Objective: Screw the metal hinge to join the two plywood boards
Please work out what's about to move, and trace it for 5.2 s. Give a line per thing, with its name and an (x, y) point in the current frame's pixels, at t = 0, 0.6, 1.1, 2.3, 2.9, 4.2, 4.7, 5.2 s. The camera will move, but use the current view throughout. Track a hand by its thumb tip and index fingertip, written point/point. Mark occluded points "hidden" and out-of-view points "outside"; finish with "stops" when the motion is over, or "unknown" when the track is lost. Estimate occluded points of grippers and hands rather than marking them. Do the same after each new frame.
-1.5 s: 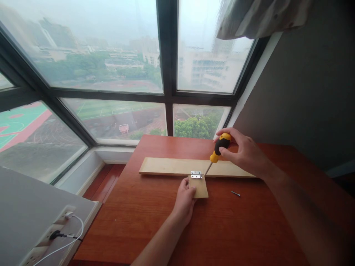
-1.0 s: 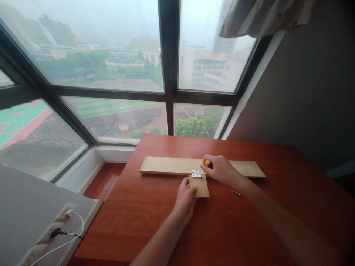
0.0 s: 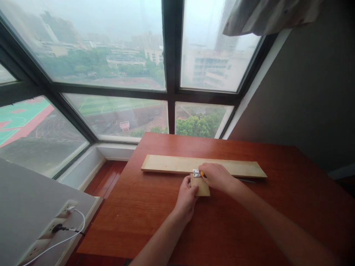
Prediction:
yellow and black screwdriver: (211, 175) (211, 175) (211, 177) (226, 154) (221, 156) (220, 158) stops
right hand: (203, 176)/(203, 177) (202, 173)/(206, 176) (205, 177)/(204, 177) (228, 140)/(233, 138) (220, 145)/(228, 142) (221, 150)/(221, 138) (223, 154)/(219, 144) (221, 153)/(220, 141)

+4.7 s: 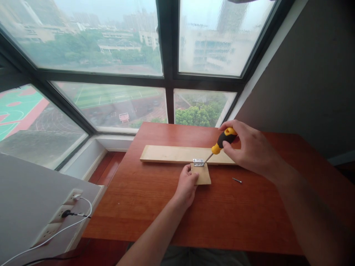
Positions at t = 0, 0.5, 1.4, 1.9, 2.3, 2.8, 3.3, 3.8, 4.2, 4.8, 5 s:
yellow and black screwdriver: (219, 146) (219, 147) (220, 146) (220, 144) (233, 132) (213, 157) (211, 162) (210, 162) (209, 163) (211, 160) (212, 161)
right hand: (224, 143)/(220, 132) (222, 141)/(221, 129) (220, 138)/(225, 127) (222, 137)/(223, 121) (243, 125)/(242, 114) (203, 160)/(208, 159) (207, 165)/(207, 165) (206, 165)/(205, 165) (207, 166)/(204, 167) (208, 163)/(203, 162) (209, 163)/(205, 162)

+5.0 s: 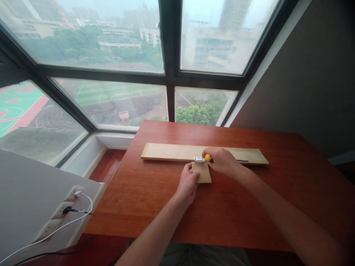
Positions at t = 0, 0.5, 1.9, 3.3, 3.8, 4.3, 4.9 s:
yellow and black screwdriver: (213, 159) (213, 154) (238, 172) (234, 179) (232, 182) (233, 173) (242, 147)
silver screw: (207, 163) (204, 160) (232, 178) (230, 186) hidden hidden (234, 180)
left hand: (202, 174)/(198, 164) (202, 173)/(198, 165) (201, 171)/(197, 163) (200, 175)/(198, 165) (200, 178)/(196, 166) (193, 179)/(192, 164) (195, 159)/(194, 147)
right hand: (210, 161)/(206, 160) (207, 157)/(205, 157) (235, 174)/(233, 173) (232, 181)/(231, 180) (231, 183)/(230, 184) (230, 174)/(230, 172) (229, 138)/(230, 136)

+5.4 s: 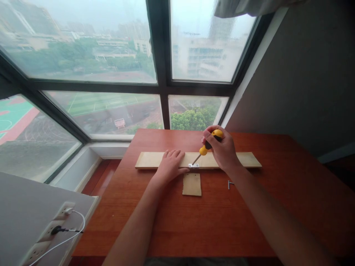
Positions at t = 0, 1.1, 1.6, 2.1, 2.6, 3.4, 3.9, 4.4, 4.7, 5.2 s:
yellow and black screwdriver: (206, 148) (210, 148) (204, 146) (203, 147) (197, 148) stops
right hand: (205, 133)/(206, 133) (208, 134)/(208, 134) (202, 134)/(207, 135) (201, 135)/(207, 135) (195, 140)/(197, 136) (193, 139)/(196, 137) (198, 138)/(197, 135) (199, 141)/(194, 134) (196, 138)/(197, 136) (196, 137)/(194, 133)

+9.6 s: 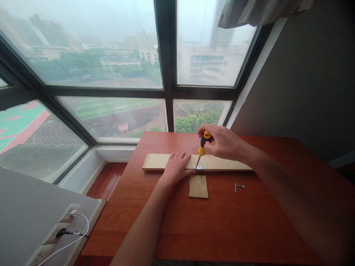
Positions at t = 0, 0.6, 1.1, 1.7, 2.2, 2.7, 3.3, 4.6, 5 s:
yellow and black screwdriver: (202, 149) (205, 149) (205, 149) (206, 149) (205, 149) (204, 149) (206, 150) (209, 152) (209, 152)
right hand: (205, 143)/(200, 137) (201, 138)/(207, 140) (203, 143)/(206, 141) (205, 140)/(206, 136) (203, 139)/(208, 139) (202, 139)/(201, 137) (206, 141)/(202, 135) (209, 146)/(208, 140) (207, 140)/(218, 142)

